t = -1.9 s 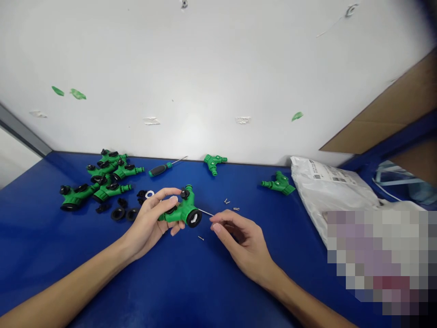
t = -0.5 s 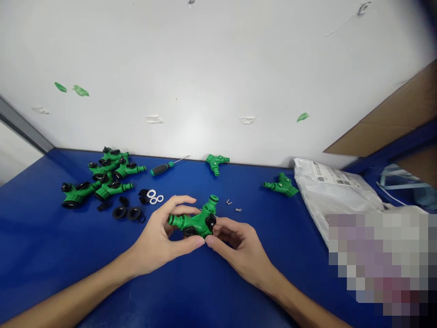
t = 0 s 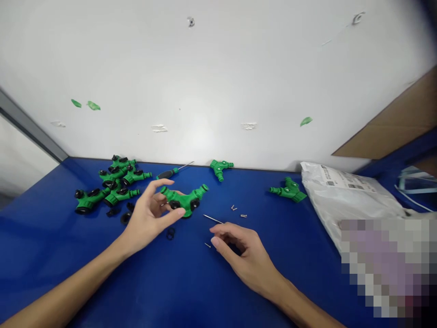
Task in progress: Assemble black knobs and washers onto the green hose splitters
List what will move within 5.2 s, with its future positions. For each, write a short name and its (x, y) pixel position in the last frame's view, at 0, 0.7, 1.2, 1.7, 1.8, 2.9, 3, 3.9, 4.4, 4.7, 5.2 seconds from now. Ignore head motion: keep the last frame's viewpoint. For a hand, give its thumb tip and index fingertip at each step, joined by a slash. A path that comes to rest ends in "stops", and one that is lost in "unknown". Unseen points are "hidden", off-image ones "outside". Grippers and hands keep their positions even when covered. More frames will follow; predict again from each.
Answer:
green hose splitter with black knobs: (184, 200) (69, 220) (83, 213) (87, 213) stops
screwdriver with red and clear handle: (222, 224) (223, 224) (222, 224) (222, 225) (222, 224) (223, 224) (223, 225) (232, 229) (238, 219) stops
green hose splitter without knobs: (220, 168) (220, 168) (220, 168) (220, 168) (220, 168) (220, 168) (220, 168) (220, 168) (233, 208) (209, 197) (200, 225)
left hand: (184, 208)/(173, 185) (75, 212)/(59, 203) (86, 209)/(71, 200) unknown
right hand: (212, 237)/(208, 236) (212, 237)/(205, 237) (211, 239)/(204, 235) (211, 239)/(202, 237) (211, 239)/(203, 238) (213, 239)/(205, 243) (214, 238)/(205, 241) (234, 227)/(232, 233) (258, 208)/(247, 204) (262, 200)/(254, 200) (215, 262)/(217, 230)

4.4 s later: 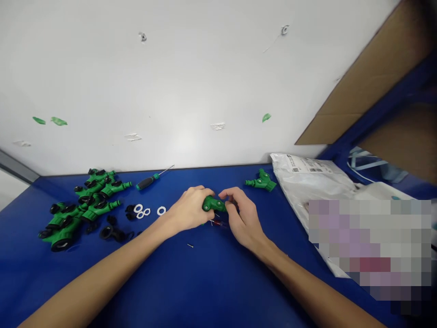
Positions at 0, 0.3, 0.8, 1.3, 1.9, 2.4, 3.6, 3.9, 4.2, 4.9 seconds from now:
green hose splitter without knobs: (212, 204) (189, 197) (180, 226) (182, 231) (185, 237) (189, 258) (175, 256) (173, 256) (174, 259) (171, 264)
large white washer: (162, 210) (162, 210) (162, 210) (162, 210) (162, 210) (162, 210) (195, 222) (187, 239) (178, 249) (177, 257)
left hand: (213, 214)/(217, 203) (196, 201)/(194, 190) (180, 213)/(170, 213) (183, 230)/(176, 228) (178, 228)/(181, 230) (187, 252)/(190, 266) (179, 233)/(182, 240) (180, 230)/(183, 239) (181, 233)/(184, 254) (181, 242)/(177, 259)
right hand: (231, 201)/(221, 198) (232, 193)/(226, 194) (190, 258)/(190, 227) (193, 243)/(192, 232) (197, 232)/(193, 221) (187, 271)/(178, 231) (197, 217)/(189, 215) (188, 246)/(184, 232) (186, 258)/(178, 254) (185, 265)/(175, 260)

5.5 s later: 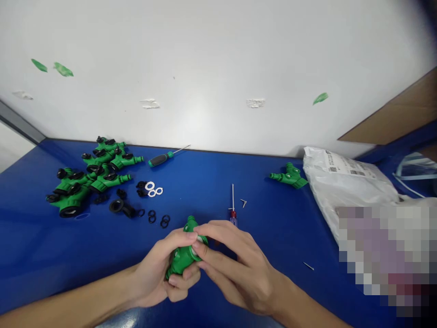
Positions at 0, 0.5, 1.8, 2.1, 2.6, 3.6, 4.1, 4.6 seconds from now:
green hose splitter without knobs: (186, 253) (188, 256) (194, 243) (202, 250) (193, 242) (198, 247) stops
large white washer: (197, 248) (199, 260) hidden (201, 249) (194, 243) (203, 243) (201, 240) (201, 239)
black threaded adapter ring: (128, 210) (128, 210) (128, 210) (128, 210) (128, 210) (128, 210) (129, 209) (210, 216)
left hand: (200, 229)/(193, 256) (203, 237)/(200, 243) (207, 248)/(208, 230) (211, 241)/(199, 205) (204, 235)/(211, 214) (220, 259)/(222, 237) (216, 255)/(219, 238) (217, 252)/(216, 241)
right hand: (206, 257)/(194, 248) (210, 268)/(196, 257) (209, 273)/(202, 273) (205, 263)/(204, 261) (204, 252)/(198, 237) (148, 198)/(145, 196) (132, 218)/(120, 213) (209, 220)/(195, 207)

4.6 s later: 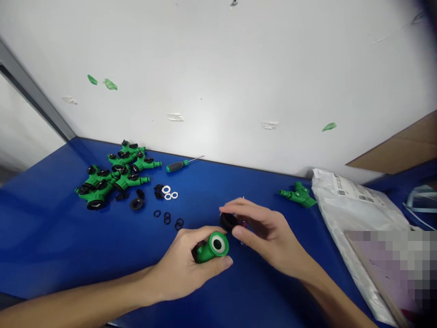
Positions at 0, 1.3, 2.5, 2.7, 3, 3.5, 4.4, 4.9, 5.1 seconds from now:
green hose splitter without knobs: (212, 249) (207, 247) (209, 256) (211, 263) (219, 244) (213, 242) (211, 237) (209, 235) (209, 249)
black threaded adapter ring: (229, 221) (221, 243) (226, 254) (229, 263) (236, 250) (231, 244) (230, 244) (228, 246) (226, 264)
left hand: (234, 256)/(230, 247) (229, 258)/(232, 247) (226, 268)/(229, 261) (228, 274)/(233, 256) (229, 257)/(225, 223) (223, 233)/(222, 226) (225, 238)/(220, 232) (224, 245)/(215, 236) (219, 258)/(216, 247)
right hand: (229, 225)/(216, 212) (240, 251)/(238, 238) (229, 268)/(222, 245) (227, 282)/(221, 241) (236, 266)/(223, 239) (231, 258)/(225, 231) (228, 255)/(227, 232) (231, 242)/(224, 226) (202, 198)/(197, 195)

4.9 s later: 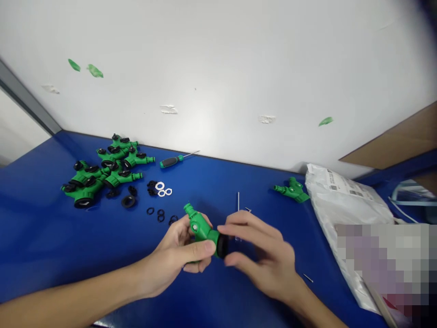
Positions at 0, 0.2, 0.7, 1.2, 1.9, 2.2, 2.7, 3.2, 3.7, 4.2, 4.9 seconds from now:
green hose splitter without knobs: (203, 233) (203, 247) (200, 243) (195, 234) (202, 244) (201, 243) (203, 245) (204, 245) (203, 244) (204, 246) (205, 249)
black threaded adapter ring: (223, 245) (220, 262) (218, 255) (210, 230) (219, 252) (219, 252) (221, 258) (223, 255) (220, 255) (220, 258) (219, 263)
small white washer: (169, 191) (169, 191) (184, 189) (216, 233) (222, 251) (221, 251) (224, 257) hidden hidden hidden hidden
left hand: (218, 243)/(209, 233) (213, 256)/(211, 245) (208, 247)/(206, 238) (206, 223)/(205, 225) (213, 241)/(211, 241) (213, 242)/(212, 240) (217, 248)/(214, 241) (219, 243)/(213, 239) (218, 244)/(211, 240) (219, 245)/(212, 243) (218, 247)/(214, 245)
right hand: (226, 240)/(219, 224) (196, 194)/(192, 191) (184, 194)/(183, 193) (219, 239)/(212, 226) (220, 252)/(211, 236) (221, 252)/(210, 235) (221, 257)/(212, 241) (222, 252)/(214, 239) (222, 254)/(214, 243) (223, 259)/(219, 250) (224, 265)/(222, 252)

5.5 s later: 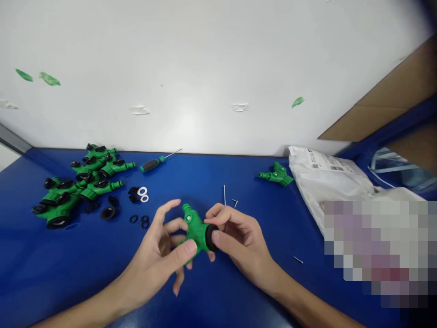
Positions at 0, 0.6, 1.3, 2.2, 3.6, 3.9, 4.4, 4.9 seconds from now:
green hose splitter without knobs: (196, 233) (187, 242) (174, 230) (170, 244) (178, 253) (178, 260) (181, 269) (183, 261)
black threaded adapter ring: (212, 238) (201, 248) (169, 225) (170, 237) (185, 244) (185, 247) (193, 261) (170, 249)
small white washer: hidden (201, 249) (170, 225) (170, 236) (185, 243) (185, 247) (193, 261) (170, 249)
small black knob: (134, 197) (134, 197) (134, 197) (134, 197) (134, 197) (134, 197) (134, 197) (154, 183)
left hand: (198, 239)/(186, 204) (203, 252)/(208, 219) (183, 233)/(175, 213) (172, 253)/(171, 242) (190, 266)/(188, 242) (190, 274)/(190, 252) (197, 291)/(194, 268) (189, 272)/(180, 249)
right hand: (211, 237)/(209, 233) (203, 242)/(204, 239) (207, 231)/(199, 221) (201, 243)/(186, 227) (207, 222)/(198, 217) (173, 198)/(169, 203) (134, 194)/(135, 195) (150, 189)/(144, 186)

